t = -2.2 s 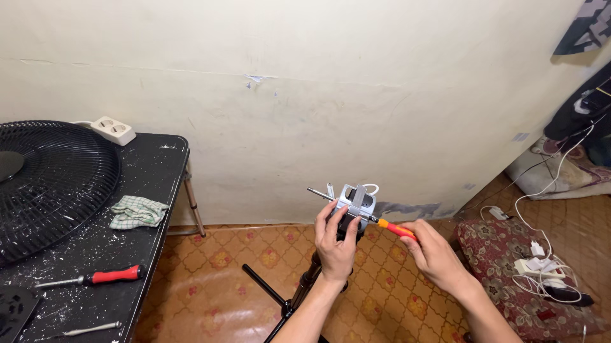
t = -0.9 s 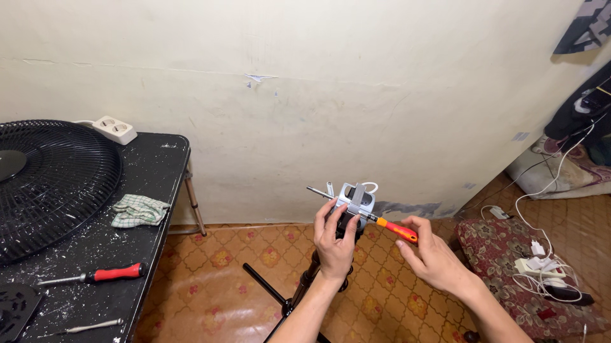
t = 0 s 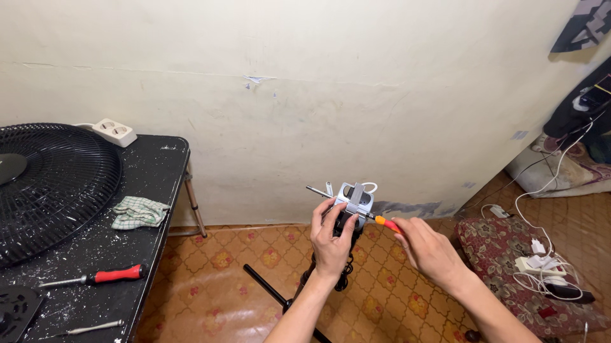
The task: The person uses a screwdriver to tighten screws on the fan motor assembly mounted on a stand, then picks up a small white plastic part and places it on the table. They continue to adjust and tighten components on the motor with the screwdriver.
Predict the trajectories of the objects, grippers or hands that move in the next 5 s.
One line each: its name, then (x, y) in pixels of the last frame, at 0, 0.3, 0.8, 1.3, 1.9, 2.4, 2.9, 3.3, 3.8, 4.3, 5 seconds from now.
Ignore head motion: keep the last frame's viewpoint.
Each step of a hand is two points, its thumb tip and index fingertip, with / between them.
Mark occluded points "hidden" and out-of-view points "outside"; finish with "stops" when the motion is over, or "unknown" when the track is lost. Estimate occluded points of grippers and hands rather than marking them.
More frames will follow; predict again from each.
orange and red screwdriver: (388, 224) (388, 226) (383, 222) (386, 224) (380, 221) (377, 224) (381, 229) (374, 228) stops
left hand: (354, 216)/(344, 203) (356, 218)/(346, 204) (360, 221)/(348, 204) (359, 218)/(352, 202) (360, 220)/(347, 199) (355, 215)/(349, 199) (364, 229)/(345, 200) (363, 229)/(343, 203) (360, 232)/(338, 205) (355, 226)/(328, 198) (354, 227)/(330, 201)
right hand: (399, 237)/(397, 220) (395, 240)/(394, 220) (400, 236)/(390, 215) (390, 230)/(387, 219) (385, 232)/(386, 215) (381, 234)/(380, 217) (380, 238)/(385, 223) (387, 238)/(383, 217) (372, 239)/(371, 221) (374, 240)/(373, 221) (376, 238)/(363, 217)

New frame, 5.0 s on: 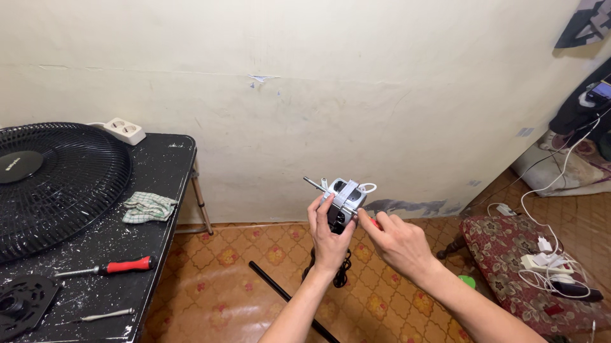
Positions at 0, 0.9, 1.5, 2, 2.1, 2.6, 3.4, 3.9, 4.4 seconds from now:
orange and red screwdriver: (372, 222) (389, 209) (363, 199) (358, 190) (353, 189) (351, 186) (347, 186) (354, 187) (316, 213)
fan motor on black stand: (344, 199) (347, 206) (329, 198) (313, 195) (310, 197) (314, 186) (316, 186) (321, 186) (307, 194)
left hand: (355, 219)/(331, 194) (359, 256)/(317, 208) (341, 241)/(324, 218) (314, 251)/(316, 226) (312, 252)/(313, 224) (321, 233)/(298, 210) (314, 232)/(297, 207) (314, 237)/(298, 201) (275, 233)/(248, 208)
right hand: (376, 230)/(363, 209) (389, 212)/(388, 199) (362, 199)/(354, 190) (358, 190)/(350, 185) (355, 190)/(347, 187) (335, 192)/(336, 181) (325, 193)/(334, 179) (335, 196)/(345, 181) (315, 203)/(309, 203)

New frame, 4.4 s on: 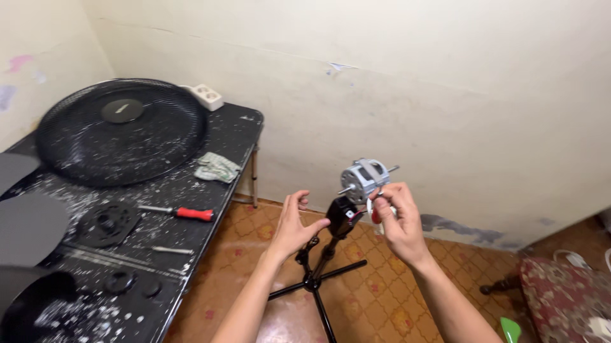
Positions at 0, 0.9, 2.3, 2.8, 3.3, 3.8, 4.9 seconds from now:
orange and red screwdriver: (376, 212) (225, 219) hidden (179, 235) stops
left hand: (327, 222)/(306, 191) (192, 218)/(196, 213) outside outside outside outside outside
right hand: (380, 201)/(373, 200) (223, 227)/(223, 217) (157, 261)/(150, 255) (118, 338)/(99, 339) outside outside outside

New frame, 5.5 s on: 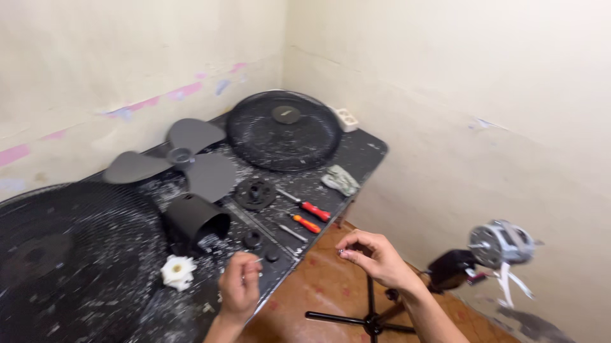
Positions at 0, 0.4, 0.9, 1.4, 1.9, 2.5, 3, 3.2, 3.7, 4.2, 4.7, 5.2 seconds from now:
silver bolt: (258, 260) (389, 226) (476, 246) (498, 260) (530, 271) (501, 285) (475, 261) (470, 259) (470, 262) (468, 263) (466, 262) (479, 252)
small metal nut: (341, 252) (430, 265) (478, 284) (495, 298) (507, 300) (498, 288) (469, 264) (465, 261) (465, 265) (473, 270) (481, 267) (488, 268)
left hand: (252, 262)/(254, 265) (378, 227)/(389, 237) (470, 247)/(480, 255) (493, 260)/(503, 273) (505, 251)/(537, 265) (475, 236)/(529, 244) (451, 217)/(506, 230) (446, 214)/(502, 228) (443, 216)/(499, 227) (448, 221)/(501, 234) (451, 222)/(480, 222) (484, 255)/(489, 246)
right hand: (343, 254)/(341, 251) (432, 269)/(431, 264) (482, 293)/(480, 278) (525, 272)/(526, 252) (534, 275)/(538, 270) (518, 304)/(519, 290) (567, 309)/(526, 282) (538, 303)/(508, 281) (495, 294)/(489, 282) (473, 281)/(478, 273) (484, 274)/(485, 265) (489, 275)/(494, 265)

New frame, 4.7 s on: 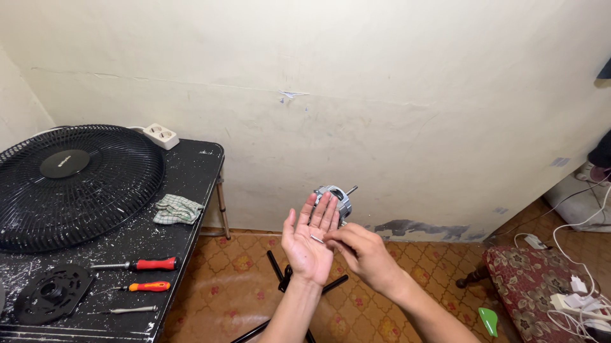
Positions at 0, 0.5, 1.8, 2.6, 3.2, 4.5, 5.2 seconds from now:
fan motor on black stand: (332, 200) (332, 200) (343, 204) (343, 203) (345, 201) (349, 206) (351, 210)
silver bolt: (317, 240) (321, 227) (335, 214) (338, 218) (337, 209) hidden hidden
small metal nut: (327, 240) (334, 238) (358, 206) (354, 207) stops
left hand: (290, 210)/(314, 195) (324, 229)/(327, 216) (330, 219)/(332, 214) (337, 222)/(335, 218) (333, 214)/(335, 207) (335, 218)/(344, 200) (343, 225)/(343, 204)
right hand: (332, 245)/(329, 237) (337, 243)/(336, 232) (365, 202)/(359, 205) (362, 209)/(356, 208) (362, 208)/(355, 208) (352, 212)/(349, 214) (352, 211)/(350, 208)

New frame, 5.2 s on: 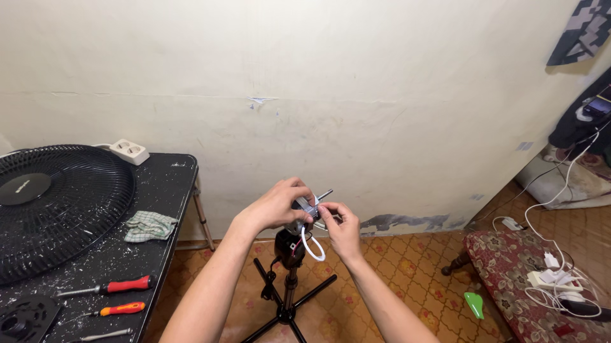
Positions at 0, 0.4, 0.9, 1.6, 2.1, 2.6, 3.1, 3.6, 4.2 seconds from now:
right hand: (322, 209)/(320, 206) (319, 212)/(317, 209) (319, 214)/(317, 211) (319, 215)/(318, 210) (311, 229)/(317, 212) (307, 219)/(316, 208) stops

